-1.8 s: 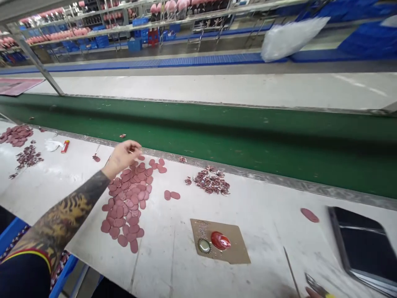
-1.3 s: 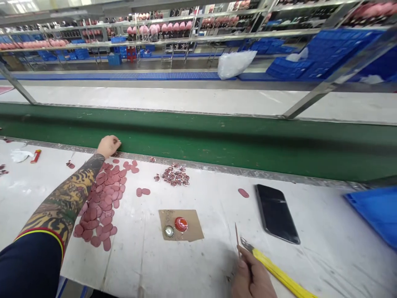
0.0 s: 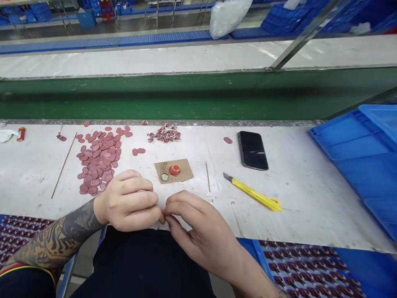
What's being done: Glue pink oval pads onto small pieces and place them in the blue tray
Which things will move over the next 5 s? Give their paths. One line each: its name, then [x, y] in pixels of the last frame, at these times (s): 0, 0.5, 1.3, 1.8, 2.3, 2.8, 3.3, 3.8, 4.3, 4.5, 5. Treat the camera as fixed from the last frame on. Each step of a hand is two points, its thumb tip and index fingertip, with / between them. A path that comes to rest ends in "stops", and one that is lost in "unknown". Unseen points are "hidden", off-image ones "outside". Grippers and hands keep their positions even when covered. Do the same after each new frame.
thin wooden glue stick: [208, 177] [208, 177] [207, 170] [201, 190] [185, 177] [180, 177] [179, 177] [177, 189] [175, 190] [176, 189] [180, 178]
pink oval pad: [141, 151] [141, 151] [145, 149] [149, 157] [158, 196] [163, 198] stops
left hand: [163, 213]/[153, 211] [166, 211]/[164, 212] [144, 148]/[141, 150] [144, 155]/[148, 157] [156, 197]/[161, 192] [162, 198]/[162, 197] stops
right hand: [171, 215]/[165, 221] [173, 213]/[170, 220] [212, 180]/[210, 175] [198, 194]/[194, 184] [177, 180]/[174, 179] [174, 180]/[172, 181] [174, 181]/[172, 181] [172, 195]/[170, 196] [170, 196]/[168, 197] [173, 195]/[170, 196] [173, 180]/[173, 180]

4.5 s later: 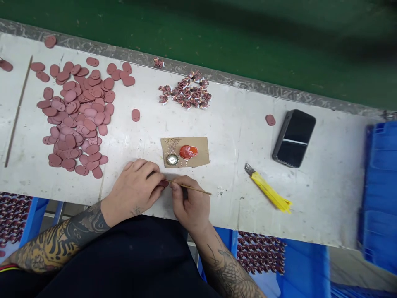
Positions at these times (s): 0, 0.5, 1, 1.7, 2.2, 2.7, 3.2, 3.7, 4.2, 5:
thin wooden glue stick: [190, 187] [201, 172] [202, 191] [191, 191] [202, 173] [204, 184] [194, 191] [189, 191] [206, 203] [238, 176]
pink oval pad: [164, 182] [165, 184] [164, 185] [164, 185] [164, 186] [163, 185] [162, 184] [162, 185] [163, 186] [159, 189]
right hand: [177, 184]/[174, 185] [182, 166]/[181, 165] [181, 185]/[180, 184] [176, 186]/[174, 187] [183, 169]/[182, 166] [182, 177]/[181, 175] [177, 187]/[176, 188] [176, 187]/[175, 188] [189, 191]/[185, 189] [208, 107]/[205, 113]

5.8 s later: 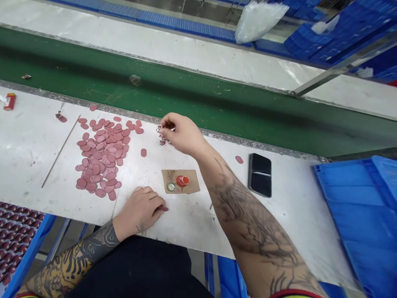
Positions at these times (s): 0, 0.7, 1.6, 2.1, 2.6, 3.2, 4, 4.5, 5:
pink oval pad: [164, 208] [162, 209] [162, 212] [163, 211] [165, 211] [165, 214] [165, 216] [166, 216] [165, 212]
small dark red and white piece: [160, 129] [169, 216] [171, 212] [172, 212] [171, 211] [170, 213] [170, 214] [170, 215] [169, 211]
left hand: [164, 209]/[162, 208] [165, 210]/[169, 206] [161, 216]/[162, 204] [161, 216]/[163, 205] [162, 217]/[163, 205] [163, 219]/[162, 208] [163, 219]/[163, 210] [164, 220]/[164, 211] [161, 216]/[162, 207]
right hand: [162, 131]/[160, 129] [168, 221]/[168, 219] [170, 218]/[171, 203] [169, 219]/[172, 205] [170, 217]/[170, 204] [167, 219]/[169, 208] [168, 219]/[168, 208] [168, 219]/[168, 208] [165, 219]/[166, 205]

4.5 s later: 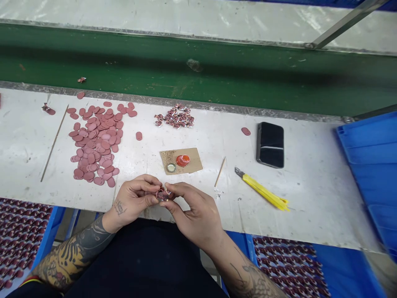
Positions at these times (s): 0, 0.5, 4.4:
left hand: [161, 200]/[160, 190] [157, 196]/[157, 187] [173, 200]/[176, 198]

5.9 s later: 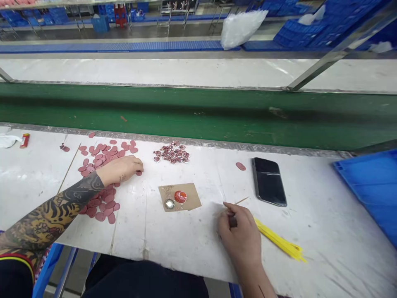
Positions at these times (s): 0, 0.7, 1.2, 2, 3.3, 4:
thin wooden glue stick: [236, 203] [218, 228] [188, 212] [188, 229] [192, 216] [191, 222]
pink oval pad: [139, 172] [151, 222] [159, 225] [163, 225] stops
left hand: [137, 168]/[140, 174] [153, 222]/[154, 218] [161, 228]/[162, 225] [163, 226]/[163, 225] stops
right hand: [225, 212]/[222, 204] [202, 220]/[194, 218] [179, 209]/[177, 209] [179, 224]/[176, 226] [181, 212]/[179, 213] [180, 217]/[178, 219]

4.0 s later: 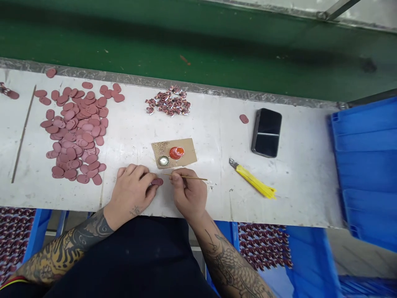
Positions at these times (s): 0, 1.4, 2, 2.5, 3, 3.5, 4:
thin wooden glue stick: [189, 177] [188, 172] [191, 179] [182, 184] [183, 184] [208, 152] [197, 167]
right hand: [174, 174]/[172, 175] [176, 170]/[172, 169] [177, 175]/[171, 176] [171, 182]/[167, 186] [173, 183]/[169, 186] [216, 163]/[203, 151] [168, 120]/[162, 115]

